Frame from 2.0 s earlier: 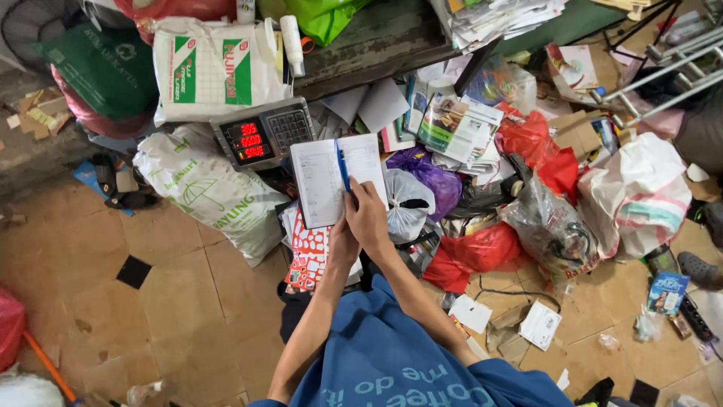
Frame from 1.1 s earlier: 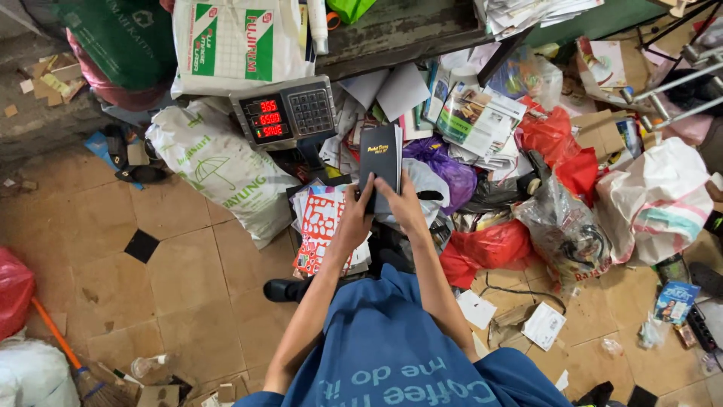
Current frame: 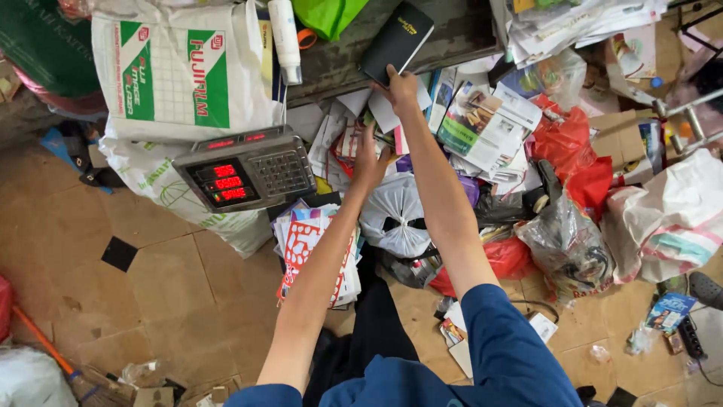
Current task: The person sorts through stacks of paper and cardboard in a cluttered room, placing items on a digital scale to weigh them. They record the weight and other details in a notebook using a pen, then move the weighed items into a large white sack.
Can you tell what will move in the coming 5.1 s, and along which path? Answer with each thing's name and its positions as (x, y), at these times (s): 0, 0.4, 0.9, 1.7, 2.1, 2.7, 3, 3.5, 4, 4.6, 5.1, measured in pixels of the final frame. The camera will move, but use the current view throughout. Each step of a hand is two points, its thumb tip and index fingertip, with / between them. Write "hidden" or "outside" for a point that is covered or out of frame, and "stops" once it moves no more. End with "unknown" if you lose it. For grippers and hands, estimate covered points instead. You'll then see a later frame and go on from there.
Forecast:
black pocket notebook: (398, 43) (422, 58) stops
tied paper bundle with red sticker sheet: (313, 251) (313, 251) (329, 227) (322, 225) (318, 230) (314, 231) (317, 233) (336, 279) (429, 323) (519, 365) (541, 344)
left hand: (388, 146)/(373, 119) (367, 254)/(357, 235) (332, 280)/(309, 270) (324, 249)/(314, 231) (321, 252)/(323, 244) (321, 255)/(322, 249) (319, 259)/(322, 248) (311, 251)/(317, 258) (382, 277)/(394, 275) (416, 338)/(416, 296) (436, 316)/(424, 281)
right hand: (388, 64)/(386, 69) (380, 169)/(375, 173) (335, 256)/(340, 240) (338, 254)/(338, 243) (331, 256)/(328, 245) (331, 256)/(325, 246) (325, 261)/(331, 258) (353, 289)/(359, 291) (432, 332)/(444, 340) (487, 337)/(493, 346) (489, 296)/(506, 308)

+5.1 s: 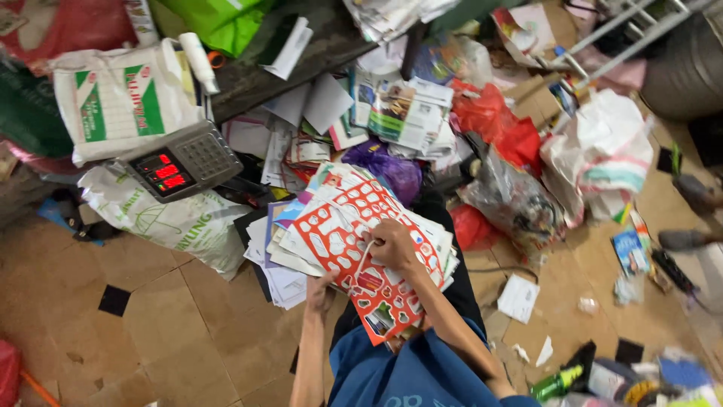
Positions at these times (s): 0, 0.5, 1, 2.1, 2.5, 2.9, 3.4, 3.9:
tied paper bundle with red sticker sheet: (364, 240) (412, 106) outside outside outside outside outside outside
left hand: (338, 273)/(329, 248) (377, 204)/(361, 191) (417, 48)/(404, 45) (456, 12)/(417, 6) (431, 19)/(426, 32) (419, 66)/(400, 64) (351, 206)/(339, 201) (309, 285)/(304, 281)
right hand: (365, 237)/(381, 244) (392, 148)/(408, 149) outside outside outside outside (345, 187)/(334, 183) (323, 240)/(312, 234)

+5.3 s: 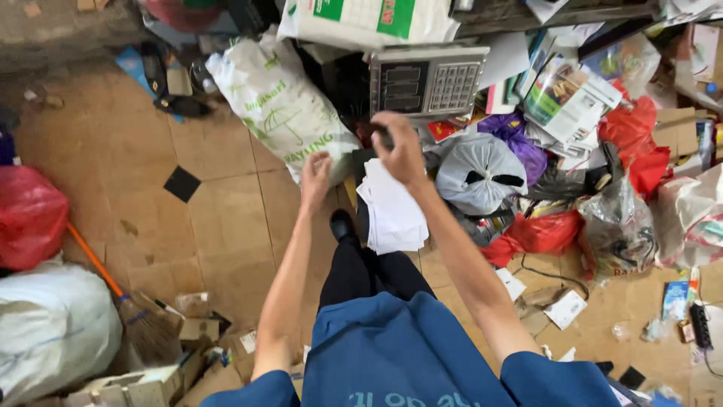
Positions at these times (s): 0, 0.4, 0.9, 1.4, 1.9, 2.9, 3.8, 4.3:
white and green Fujifilm bag of papers: (367, 17) outside (371, 19) (345, 17) (326, 31) (283, 27) (373, 252) (460, 300)
left hand: (328, 159)/(326, 153) (324, 58)/(308, 47) (343, 21)/(318, 22) (311, 42)/(306, 36) (292, 63)/(290, 58) (252, 95)/(232, 65) (323, 271)/(310, 251) (412, 293)/(398, 271)
right hand: (375, 135)/(376, 120) (428, 31)/(445, 26) (413, 40)/(434, 48) (391, 30)/(420, 21) (373, 34)/(387, 40) (336, 22)/outside (408, 230)/(420, 196) (480, 285)/(489, 264)

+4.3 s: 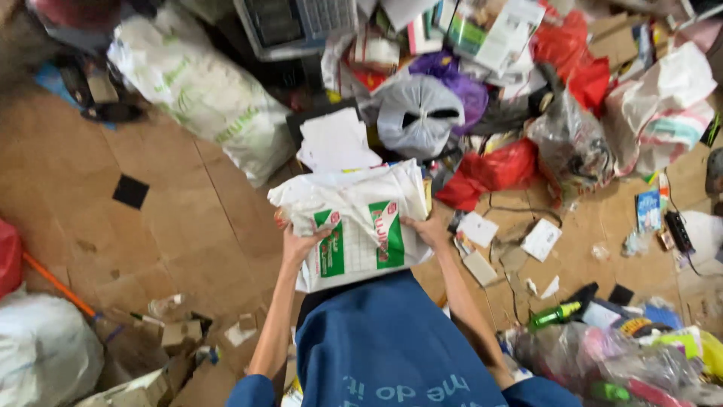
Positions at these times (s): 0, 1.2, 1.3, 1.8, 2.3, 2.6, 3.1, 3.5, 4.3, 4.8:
white and green Fujifilm bag of papers: (356, 226) (322, 176) (319, 173) (318, 177) (339, 170) (339, 170) (390, 169) (377, 167) (362, 157) (362, 157)
left hand: (328, 236)/(314, 217) (340, 225)/(341, 226) (338, 222)/(339, 224) (330, 230)/(334, 229) (339, 248)/(329, 255) (350, 218)/(331, 215) (357, 197)/(337, 185) (370, 187)/(349, 178) (425, 73)/(415, 46) outside
right hand: (402, 220)/(414, 201) (326, 173)/(319, 145) (323, 170)/(312, 142) (324, 167)/(312, 148) (397, 227)/(393, 207) (411, 201)/(408, 180) (410, 190)/(409, 168) (408, 176)/(408, 153) (459, 157)/(471, 136) (460, 204)/(467, 189)

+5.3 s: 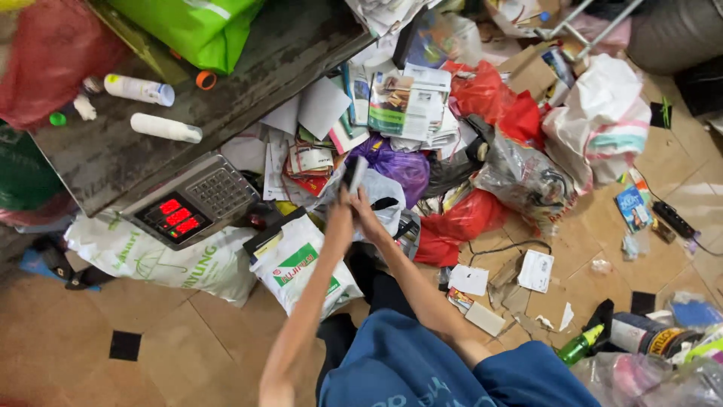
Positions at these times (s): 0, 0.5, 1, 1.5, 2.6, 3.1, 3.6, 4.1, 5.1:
black pocket notebook: (354, 181) (334, 286) (282, 335) (280, 337) (332, 310) (280, 347) (260, 401) (212, 374) (242, 365)
blue pen: hidden hidden (288, 313) (288, 313) (345, 290) (319, 305) (313, 251) (299, 365) (324, 338)
left hand: (348, 207)/(341, 184) (349, 302)/(335, 260) (313, 328)/(292, 288) (304, 301)/(287, 286) (345, 294)/(339, 282) (315, 309)/(310, 291) (302, 338)/(306, 324) (277, 319)/(278, 304) (294, 317)/(287, 302)
right hand: (352, 194)/(352, 182) (344, 254)/(334, 255) (314, 284)/(318, 260) (321, 296)/(319, 260) (335, 268)/(335, 259) (336, 309)/(327, 291) (322, 244)/(325, 236) (305, 353)/(305, 359) (301, 314)/(279, 295)

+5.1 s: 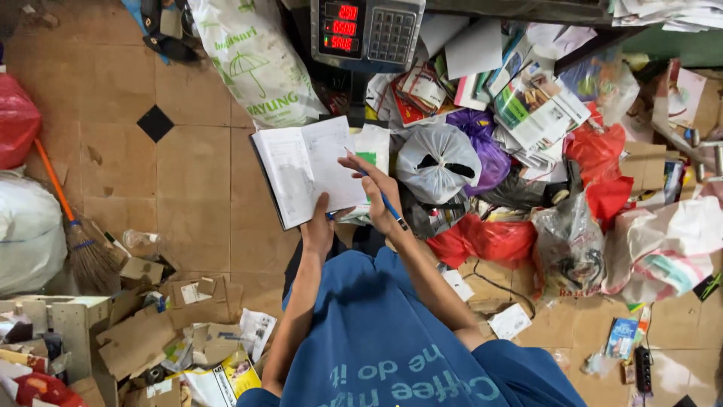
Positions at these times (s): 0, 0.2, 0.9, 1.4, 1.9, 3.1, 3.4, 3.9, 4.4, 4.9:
black pocket notebook: (310, 171) (321, 169) (318, 155) (331, 156) (342, 151) (314, 180) (322, 160) (290, 158) (310, 160) (313, 160)
blue pen: (384, 200) (387, 192) (380, 194) (398, 194) (423, 185) (356, 202) (353, 177) (374, 138) (430, 179) (445, 146)
left hand: (325, 196)/(323, 182) (332, 195)/(332, 182) (329, 185)/(330, 172) (337, 186)/(334, 177) (351, 183)/(345, 171) (324, 206)/(323, 190) (315, 188)/(316, 182) (292, 179)/(286, 168) (319, 183)/(315, 174) (328, 184)/(317, 176)
right hand: (367, 176)/(352, 152) (374, 168)/(362, 140) (355, 167)/(374, 147) (355, 182)/(365, 155) (372, 174)/(379, 148) (350, 172)/(356, 149) (352, 146)/(368, 120) (370, 117)/(383, 97) (424, 160)/(423, 153) (441, 122)/(445, 107)

